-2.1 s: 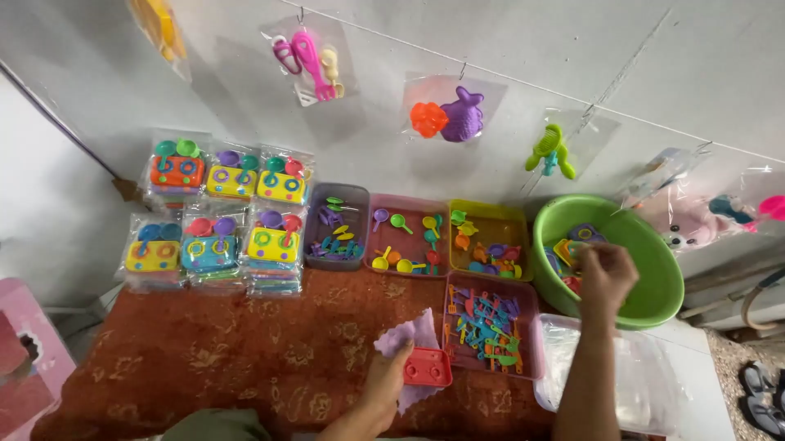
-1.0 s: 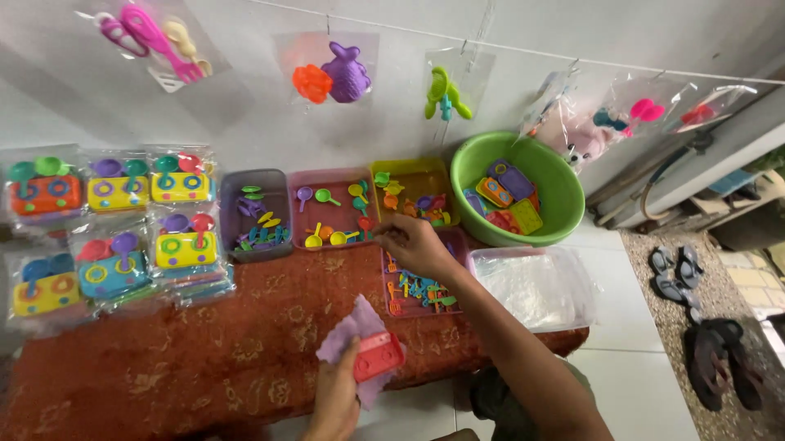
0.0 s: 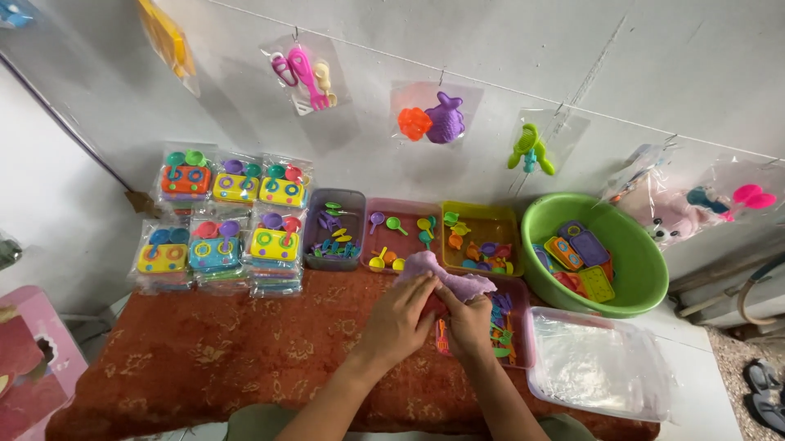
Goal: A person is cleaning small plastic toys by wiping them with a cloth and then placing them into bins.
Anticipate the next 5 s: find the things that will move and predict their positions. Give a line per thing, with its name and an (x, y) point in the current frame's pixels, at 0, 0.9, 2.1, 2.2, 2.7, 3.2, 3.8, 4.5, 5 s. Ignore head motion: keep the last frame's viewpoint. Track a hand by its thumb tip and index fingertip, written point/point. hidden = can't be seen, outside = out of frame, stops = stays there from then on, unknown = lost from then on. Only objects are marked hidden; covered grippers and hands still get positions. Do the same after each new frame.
red toy stove: hidden (415, 279) (402, 306) (401, 302) (396, 282) (413, 289) (414, 293) (406, 282) (418, 293)
purple cloth: (442, 277) (444, 266) (424, 283) (414, 296) (428, 290) (440, 270) (437, 269) (445, 277) (447, 289)
left hand: (434, 312)/(435, 277) (402, 268)/(418, 267) (394, 273)/(412, 294) (388, 270)/(411, 278) (373, 261)/(384, 255) (416, 275)/(421, 273) (428, 271)/(431, 262) (404, 279)/(405, 251) (417, 287)/(422, 261)
right hand: (442, 288)/(444, 295) (462, 280)/(455, 302) (419, 317)/(433, 345) (407, 333)/(414, 346) (432, 303)/(430, 292) (429, 294)/(429, 317) (427, 294)/(428, 301) (450, 282)/(454, 271) (447, 284)/(455, 277)

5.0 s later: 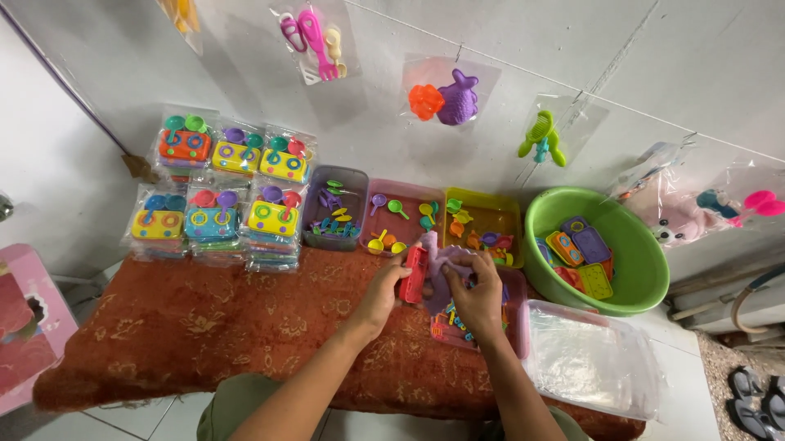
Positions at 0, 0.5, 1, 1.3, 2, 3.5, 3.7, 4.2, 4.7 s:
purple cloth: (443, 272) (448, 294) (439, 289) (442, 291) (435, 282) (410, 295) (428, 292) (419, 290) (423, 295)
left hand: (412, 268)/(420, 242) (412, 271)/(419, 251) (424, 283)/(432, 258) (423, 276)/(435, 258) (419, 268)/(426, 279) (410, 264)/(419, 281) (394, 255)/(405, 265) (406, 263)/(415, 266) (393, 263)/(407, 246)
right hand: (444, 267)/(452, 260) (438, 270)/(448, 265) (431, 280)/(428, 273) (424, 283)/(423, 276) (430, 280)/(427, 266) (426, 292)/(406, 284) (453, 277)/(437, 262) (422, 289)/(411, 280) (431, 281)/(422, 270)

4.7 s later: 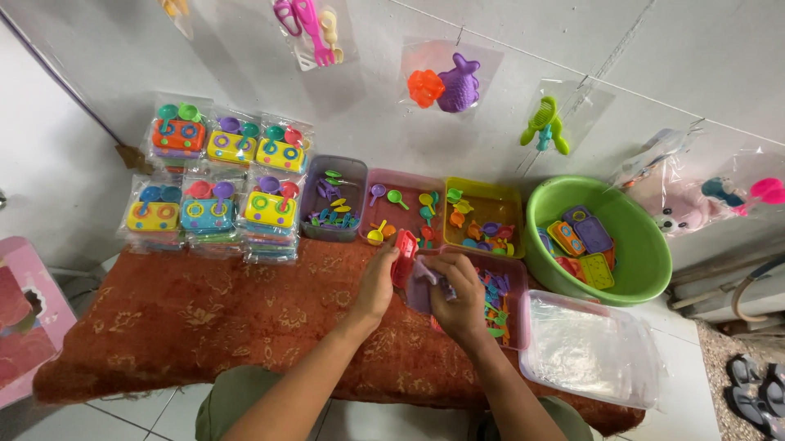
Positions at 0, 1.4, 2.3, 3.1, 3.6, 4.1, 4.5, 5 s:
red toy stove: (404, 258) (408, 250) (400, 255) (386, 257) (395, 261) (393, 267) (390, 261) (398, 259)
purple cloth: (422, 285) (419, 263) (414, 272) (441, 273) (415, 271) (415, 281) (406, 283) (412, 273)
left hand: (392, 253)/(406, 235) (398, 240)/(415, 235) (382, 233)/(410, 237) (356, 231)/(394, 221) (368, 236)/(411, 234) (363, 233)/(406, 230) (359, 230)/(400, 227) (375, 239)/(411, 235)
right hand: (431, 271)/(421, 260) (412, 282)/(405, 278) (404, 280)/(406, 282) (444, 263)/(446, 260) (401, 296)/(391, 287) (421, 280)/(412, 272) (413, 282)/(405, 278) (406, 293)/(391, 287)

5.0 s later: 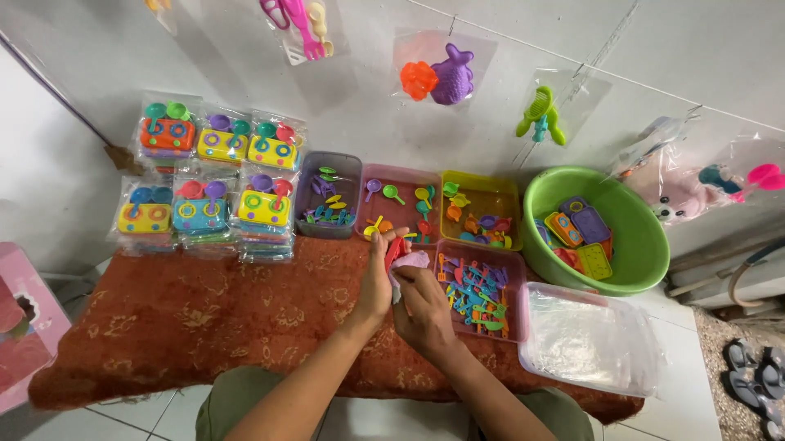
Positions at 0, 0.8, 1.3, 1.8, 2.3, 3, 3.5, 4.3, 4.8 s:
red toy stove: (395, 254) (392, 268) (392, 264) (396, 263) (396, 247) (398, 261) (411, 268) (409, 262) (403, 269)
purple cloth: (408, 267) (421, 254) (421, 274) (417, 280) (416, 243) (434, 273) (425, 290) (423, 298) (426, 304)
left hand: (371, 234)/(407, 229) (373, 235)/(411, 228) (365, 233)/(404, 223) (382, 236)/(403, 224) (385, 242)/(410, 228) (380, 236)/(410, 233) (404, 248)/(424, 244) (395, 245)/(421, 246) (388, 241)/(417, 243)
right hand: (403, 287)/(388, 282) (410, 274)/(397, 265) (438, 265)/(429, 255) (429, 264)/(425, 257) (406, 275)/(397, 256) (433, 254)/(436, 248) (426, 260)/(432, 254) (416, 273)/(420, 263) (409, 271)/(418, 266)

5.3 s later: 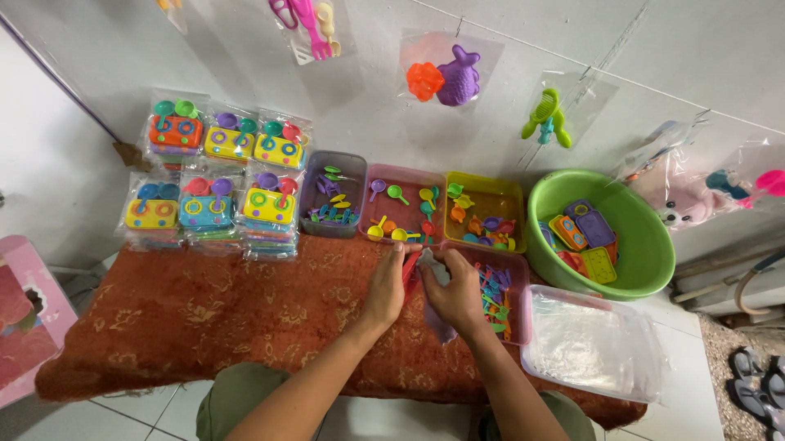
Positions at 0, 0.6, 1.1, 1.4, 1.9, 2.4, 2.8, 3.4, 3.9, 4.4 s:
red toy stove: (410, 269) (427, 264) (427, 263) (410, 250) (409, 254) (416, 259) (413, 254) (406, 255) (390, 246) (412, 261)
purple cloth: (434, 304) (439, 315) (443, 310) (446, 302) (429, 287) (416, 277) (423, 298) (421, 292) (415, 278) (426, 275)
left hand: (398, 246)/(424, 248) (445, 283)/(436, 238) (443, 279)/(434, 241) (413, 244)/(416, 229) (398, 237)/(416, 231) (406, 246)/(428, 244) (402, 237)/(423, 235) (386, 231)/(418, 234) (405, 250)/(407, 229) (406, 240)/(419, 230)
right hand: (419, 267)/(428, 259) (432, 264)/(438, 260) (435, 261)/(436, 259) (436, 258)/(444, 254) (420, 265)/(429, 253) (424, 273)/(417, 270) (429, 274)/(416, 268) (420, 267)/(430, 256) (417, 271)/(418, 266) (432, 263)/(434, 255)

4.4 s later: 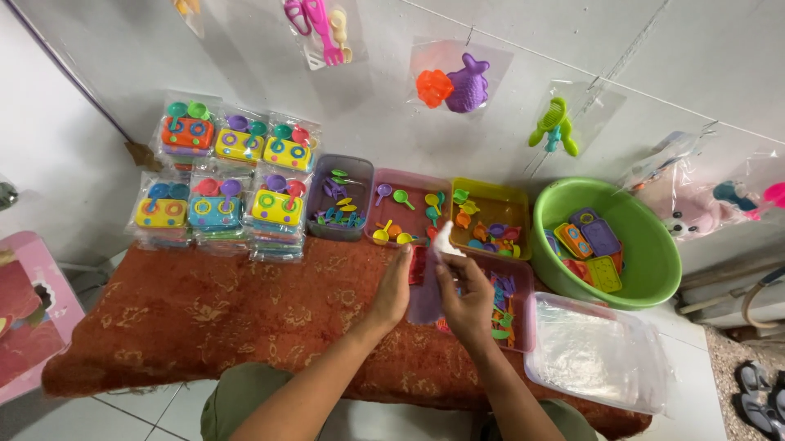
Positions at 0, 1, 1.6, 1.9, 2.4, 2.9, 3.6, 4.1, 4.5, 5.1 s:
red toy stove: (417, 265) (416, 250) (429, 240) (435, 235) (435, 239) (433, 250) (409, 250) (417, 264) stops
purple cloth: (430, 279) (423, 275) (432, 291) (436, 294) (432, 289) (433, 289) (439, 281) (468, 317) (436, 296) (436, 292)
left hand: (412, 244)/(424, 235) (418, 248)/(423, 229) (434, 271)/(433, 236) (441, 278)/(436, 240) (434, 270)/(437, 227) (427, 275)/(442, 235) (402, 245)/(409, 219) (415, 247)/(430, 236) (420, 260)/(439, 251) (412, 259)/(429, 237)
right hand: (437, 268)/(439, 260) (424, 275)/(422, 265) (442, 270)/(447, 266) (434, 280)/(440, 263) (439, 272)/(438, 268) (434, 270)/(430, 264) (462, 258)/(460, 257) (478, 265)/(490, 281) (435, 268)/(435, 258) (439, 271)/(439, 261)

